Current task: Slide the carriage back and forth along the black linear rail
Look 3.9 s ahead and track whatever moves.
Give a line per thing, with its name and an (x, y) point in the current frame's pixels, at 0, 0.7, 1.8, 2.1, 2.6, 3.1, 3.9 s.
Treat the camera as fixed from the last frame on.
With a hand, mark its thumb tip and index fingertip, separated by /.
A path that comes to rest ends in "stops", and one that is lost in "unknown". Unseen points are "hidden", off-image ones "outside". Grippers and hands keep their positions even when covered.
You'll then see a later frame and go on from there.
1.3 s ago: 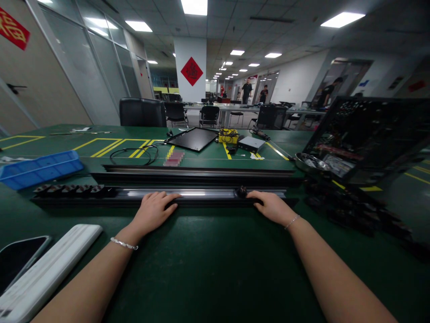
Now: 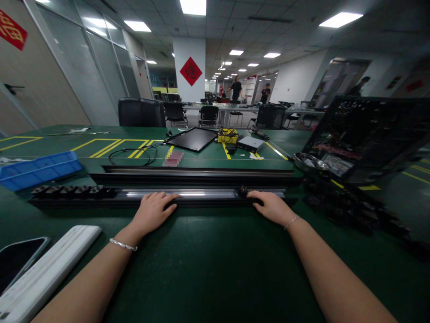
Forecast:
right hand: (256, 204)/(245, 198) (255, 204)/(246, 198) (255, 203)/(248, 199) (255, 203)/(249, 200) (253, 198)/(251, 198) stops

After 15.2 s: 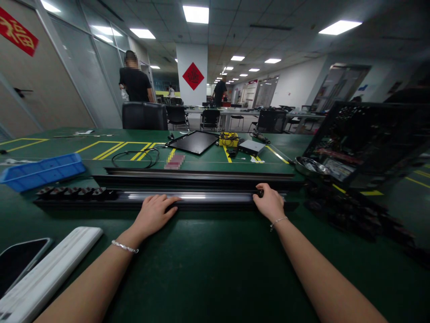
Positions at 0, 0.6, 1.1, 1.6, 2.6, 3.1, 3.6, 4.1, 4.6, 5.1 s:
small black rail carriage: (260, 193) (260, 193) (263, 193) (263, 193) (265, 193) (266, 192) (267, 193) (268, 192) stops
right hand: (256, 195)/(257, 188) (257, 194)/(257, 189) (257, 195)/(261, 188) (258, 194)/(262, 188) (259, 195)/(263, 188) (260, 194)/(263, 188) (262, 195)/(264, 188) (262, 195)/(266, 189) stops

